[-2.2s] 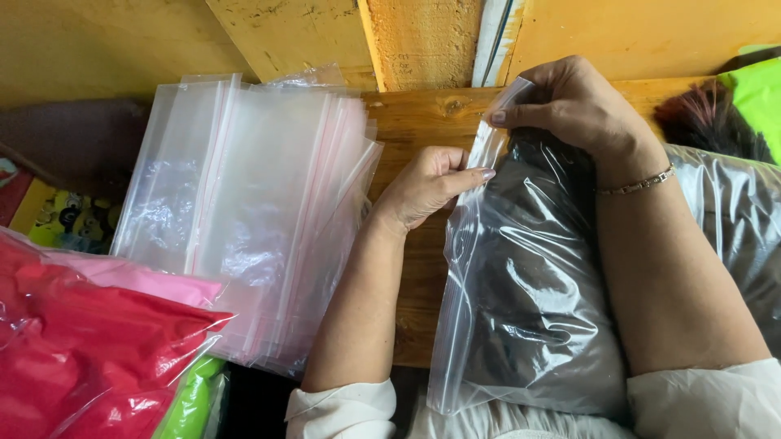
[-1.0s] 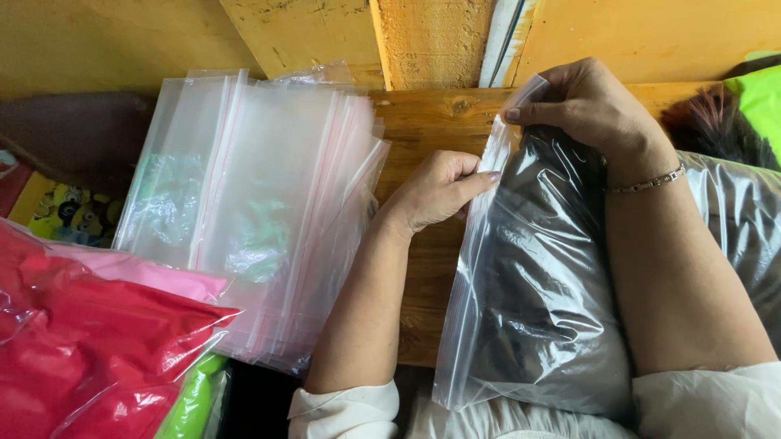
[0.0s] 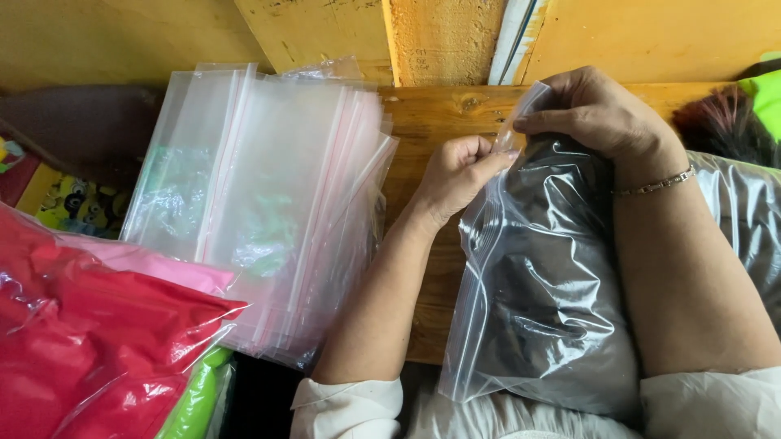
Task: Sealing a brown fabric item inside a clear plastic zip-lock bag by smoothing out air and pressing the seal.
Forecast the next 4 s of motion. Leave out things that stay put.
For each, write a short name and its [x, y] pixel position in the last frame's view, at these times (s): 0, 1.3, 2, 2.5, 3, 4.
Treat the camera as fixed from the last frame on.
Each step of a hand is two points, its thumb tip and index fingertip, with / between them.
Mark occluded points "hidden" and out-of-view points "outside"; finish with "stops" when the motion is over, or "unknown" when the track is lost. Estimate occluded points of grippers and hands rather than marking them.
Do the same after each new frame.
clear zip-lock bag with brown fabric: [593, 268] [595, 269] [597, 267] [605, 267] stops
left hand: [516, 159]/[499, 176] [511, 169]/[488, 186] [508, 191]/[478, 206] [512, 184]/[474, 194] [507, 183]/[477, 191] [500, 201]/[480, 225]
right hand: [516, 126]/[512, 124] [513, 122]/[511, 116] [518, 114]/[518, 109] [531, 105]/[536, 102] [524, 109]/[548, 108] [525, 116]/[536, 113]

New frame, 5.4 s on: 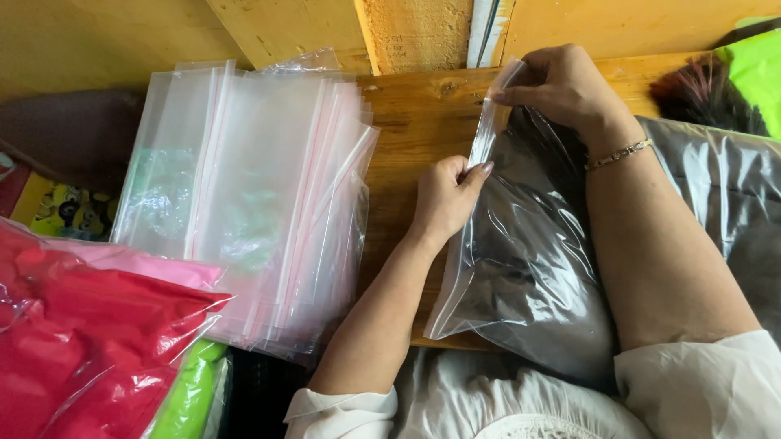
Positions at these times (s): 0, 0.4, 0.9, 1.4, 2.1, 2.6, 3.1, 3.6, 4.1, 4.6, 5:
clear zip-lock bag with brown fabric: [581, 239] [593, 239] [587, 249] [574, 245] [571, 247] [572, 247] [569, 249] [572, 250] [569, 249] [606, 244] [621, 249]
left hand: [489, 167]/[468, 193] [480, 167]/[463, 192] [470, 175]/[474, 167] [463, 178]/[451, 196] [461, 212]/[455, 215] [457, 214]/[452, 218] [458, 179]/[445, 191] [461, 192]/[458, 201] [463, 192]/[455, 199] [448, 189]/[449, 204] [455, 175]/[432, 196]
right hand: [496, 99]/[510, 90] [476, 88]/[468, 53] [470, 156]/[467, 160] [461, 166]/[461, 161] [466, 172]/[464, 165] [467, 172]/[462, 165] [463, 174]/[464, 169] [462, 173]/[460, 168] [463, 175]/[460, 168] [547, 111]/[557, 66] [625, 177]/[639, 147]

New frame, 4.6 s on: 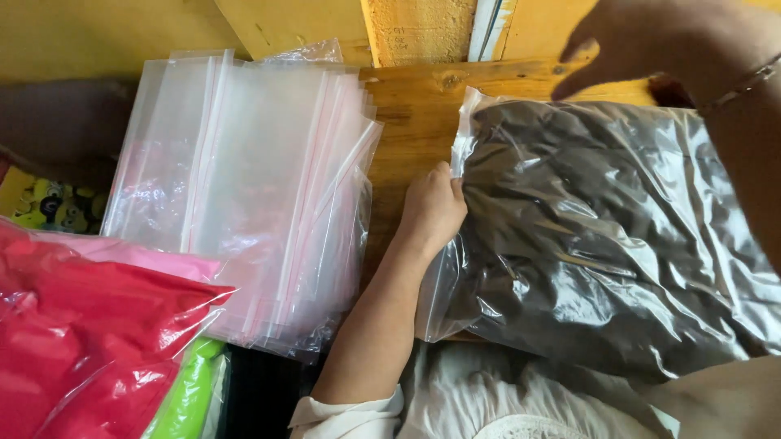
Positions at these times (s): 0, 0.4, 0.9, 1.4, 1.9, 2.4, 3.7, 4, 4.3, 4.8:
clear zip-lock bag with brown fabric: [610, 234] [627, 238] [612, 137] [585, 93] [440, 182] [460, 158] stops
left hand: [452, 180]/[453, 195] [462, 165]/[439, 185] [443, 141]/[454, 164] [749, 288]/[752, 284] [596, 264]/[600, 261] [653, 340]/[646, 274] [646, 233]/[654, 222] [641, 272]/[633, 246] [636, 276]/[630, 248] [644, 277]/[633, 253]
right hand: [553, 101]/[563, 58] [629, 168]/[643, 139] [704, 86]/outside [542, 64]/[552, 24] [660, 107]/[678, 157] [653, 133]/[652, 130] [649, 193]/[644, 199] [644, 190]/[648, 198] [649, 188]/[654, 198] [648, 180]/[653, 185]

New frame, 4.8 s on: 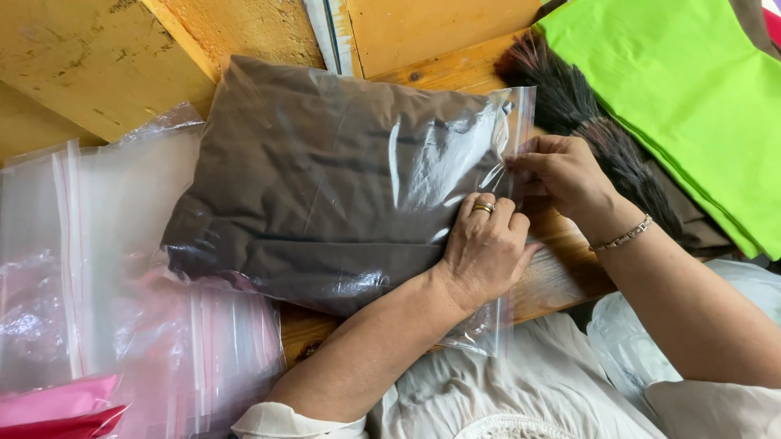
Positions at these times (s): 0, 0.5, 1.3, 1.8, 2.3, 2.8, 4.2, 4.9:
left hand: [530, 249]/[512, 232] [531, 249]/[512, 232] [544, 216]/[519, 199] [526, 209]/[509, 181] [524, 208]/[506, 181] [524, 204]/[507, 183] [523, 241]/[494, 208] [497, 219]/[489, 217]
right hand: [509, 160]/[514, 163] [510, 150]/[515, 152] [510, 132]/[512, 146] [507, 169]/[511, 175] [502, 194]/[506, 201] [503, 220]/[505, 224] [512, 181]/[516, 188] [513, 187]/[520, 194]

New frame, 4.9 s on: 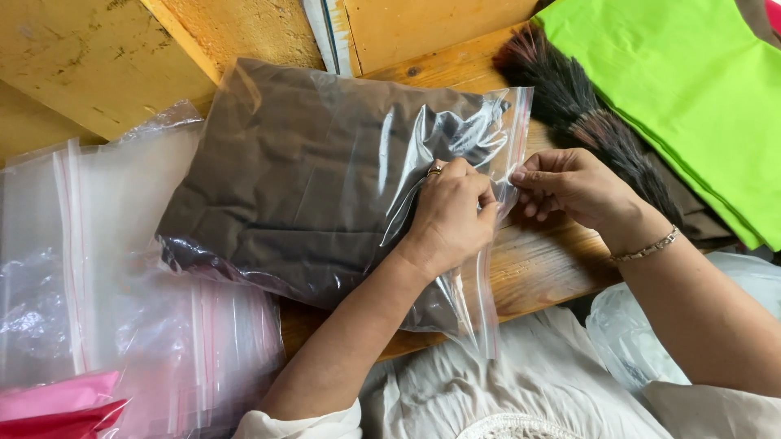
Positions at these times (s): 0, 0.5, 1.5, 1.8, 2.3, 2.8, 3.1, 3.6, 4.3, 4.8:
left hand: [495, 212]/[487, 211] [512, 218]/[486, 197] [491, 222]/[483, 179] [489, 221]/[483, 176] [484, 221]/[476, 173] [475, 216]/[467, 168] [488, 217]/[491, 181] [518, 245]/[512, 211] [526, 260]/[513, 222] [517, 258]/[510, 228]
right hand: [512, 180]/[518, 186] [504, 188]/[514, 193] [509, 169]/[514, 176] [505, 167]/[511, 175] [505, 174]/[513, 178] [511, 170]/[517, 179] [507, 177]/[511, 183] [514, 173]/[510, 181] [516, 156]/[526, 155] [531, 215]/[508, 195]

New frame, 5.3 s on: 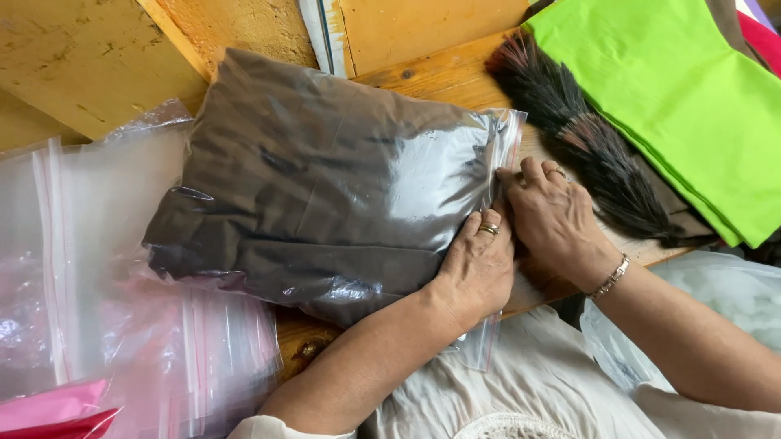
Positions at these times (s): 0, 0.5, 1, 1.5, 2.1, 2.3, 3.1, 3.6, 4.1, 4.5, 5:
clear zip-lock bag with brown fabric: [328, 191] [330, 193] [330, 193] [331, 190] [330, 190] [331, 190] [346, 193] [351, 180] [349, 196] [371, 213] [399, 228]
left hand: [511, 261]/[502, 235] [517, 265]/[507, 233] [527, 280]/[504, 246] [529, 293]/[507, 266] [535, 295]/[511, 254] [537, 295]/[512, 252] [496, 288]/[509, 250] [451, 264]/[483, 254] [433, 262]/[482, 251] [464, 260]/[481, 282] [524, 316]/[519, 332]
right hand: [518, 198]/[503, 179] [517, 160]/[507, 145] [515, 142]/[514, 135] [515, 238]/[500, 216] [522, 179]/[507, 160] [525, 148]/[507, 140] [510, 149]/[513, 135] [534, 151]/[540, 128] [529, 214]/[523, 213] [556, 220]/[548, 219] [598, 313]/[569, 277]

